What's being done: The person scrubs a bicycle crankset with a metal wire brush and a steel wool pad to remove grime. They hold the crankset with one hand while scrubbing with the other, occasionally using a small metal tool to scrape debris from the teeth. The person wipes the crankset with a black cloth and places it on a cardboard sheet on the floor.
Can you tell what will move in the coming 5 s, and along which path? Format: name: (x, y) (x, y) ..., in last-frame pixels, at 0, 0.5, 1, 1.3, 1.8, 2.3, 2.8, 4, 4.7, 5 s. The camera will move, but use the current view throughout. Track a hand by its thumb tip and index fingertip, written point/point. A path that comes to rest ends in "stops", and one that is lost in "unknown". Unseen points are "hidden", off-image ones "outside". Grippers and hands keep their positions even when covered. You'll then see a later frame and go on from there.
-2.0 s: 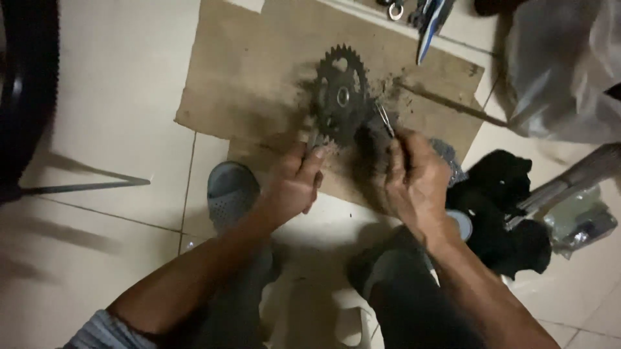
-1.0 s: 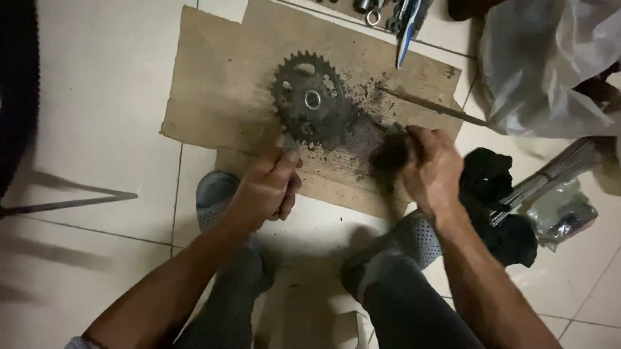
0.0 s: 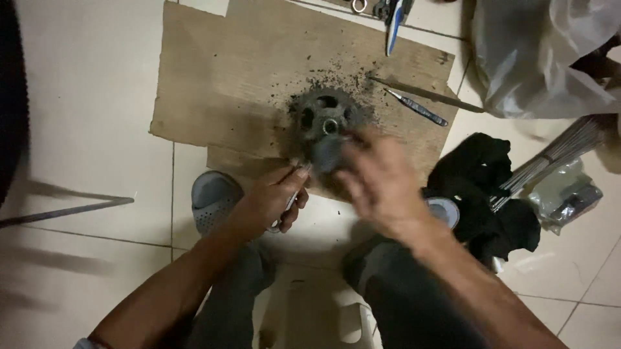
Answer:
bicycle crankset: (326, 124) (322, 142) (332, 149) (327, 141) (274, 91) (314, 108) (313, 114) (309, 159) (327, 158) (354, 139)
steel wool pad: (328, 153) (330, 124) (340, 115) (397, 83) (393, 128) (349, 134) (389, 164) (356, 138) (379, 175) (396, 258)
left hand: (305, 169)/(309, 194) (305, 179)/(309, 199) (303, 185)/(306, 204) (299, 179)/(303, 199) (264, 136)/(277, 165) (287, 152)/(297, 175) (284, 159)/(298, 193) (266, 217)/(277, 236) (277, 216)/(294, 233) (309, 220)/(282, 183)
right hand: (348, 169)/(349, 146) (352, 147)/(336, 136) (354, 137)/(345, 130) (387, 97)/(396, 83) (393, 140)/(398, 125) (358, 162)/(351, 141) (392, 173)/(395, 161) (372, 143)/(374, 127) (387, 181)/(402, 157) (404, 224)/(398, 200)

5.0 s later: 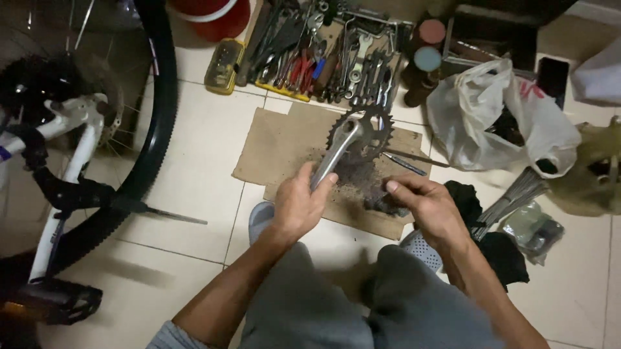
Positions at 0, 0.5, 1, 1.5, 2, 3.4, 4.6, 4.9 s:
bicycle crankset: (355, 138) (420, 117) (436, 108) (369, 141) (360, 152) (343, 195) stops
steel wool pad: (384, 204) (392, 222) (392, 222) (392, 222) (392, 222) (372, 201) (335, 199) (334, 202)
left hand: (334, 178)/(318, 171) (362, 176)/(353, 130) (378, 169)/(352, 133) (339, 128)/(325, 116) (334, 144)/(325, 131) (321, 204)/(324, 200) (322, 206)/(320, 205) (324, 204)/(321, 205)
right hand: (386, 183)/(383, 177) (366, 157)/(375, 162) (390, 151)/(398, 166) (405, 170)/(423, 161) (409, 173)/(421, 159) (381, 206)/(381, 202) (340, 203)/(337, 196) (338, 204)/(337, 204)

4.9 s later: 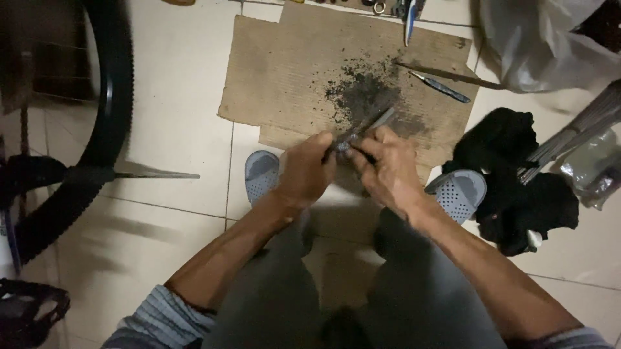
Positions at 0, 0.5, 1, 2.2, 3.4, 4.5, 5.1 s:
bicycle crankset: (357, 132) (356, 132) (355, 135) (356, 136) (339, 136) (337, 146) (302, 129)
steel wool pad: (346, 147) (366, 176) (363, 178) (367, 181) (373, 117) (358, 143) (402, 152)
left hand: (334, 150)/(330, 151) (335, 150)/(332, 150) (337, 155)/(334, 154) (337, 153)/(333, 156) (321, 143)/(310, 136) (319, 154)/(314, 151) (290, 140)/(283, 139)
right hand: (352, 152)/(350, 151) (355, 145)/(358, 140) (354, 149)/(356, 149) (352, 143)/(355, 143) (369, 128)/(372, 116) (364, 143)/(366, 136) (401, 162)/(396, 155)

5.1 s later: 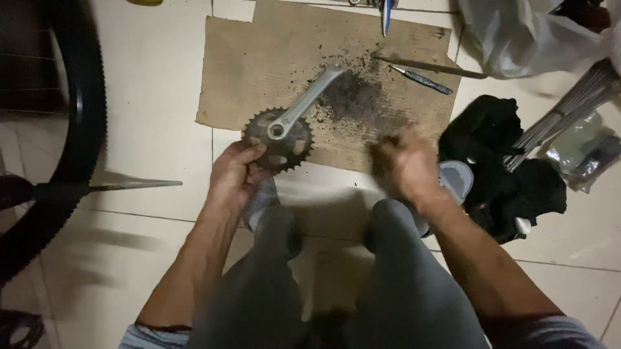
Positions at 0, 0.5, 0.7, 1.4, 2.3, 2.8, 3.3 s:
bicycle crankset: (279, 131) (269, 142) (255, 140) (254, 127) (277, 113) (273, 95) (269, 87)
steel wool pad: (386, 147) (370, 151) (372, 138) (381, 133) (392, 136) stops
black cloth: (497, 165) (497, 165) (497, 165) (497, 165) (511, 165) (503, 162) (504, 167)
left hand: (267, 143)/(261, 143) (253, 158)/(242, 159) (242, 156)/(231, 160) (240, 145)/(231, 148) (264, 123)/(253, 121) (263, 110)/(257, 104) (260, 104)/(255, 99)
right hand: (386, 158)/(381, 151) (380, 162)/(373, 159) (382, 149)/(391, 158) (399, 150)/(397, 152) (445, 156)/(463, 138) (461, 141)/(484, 132) (525, 150)/(525, 147)

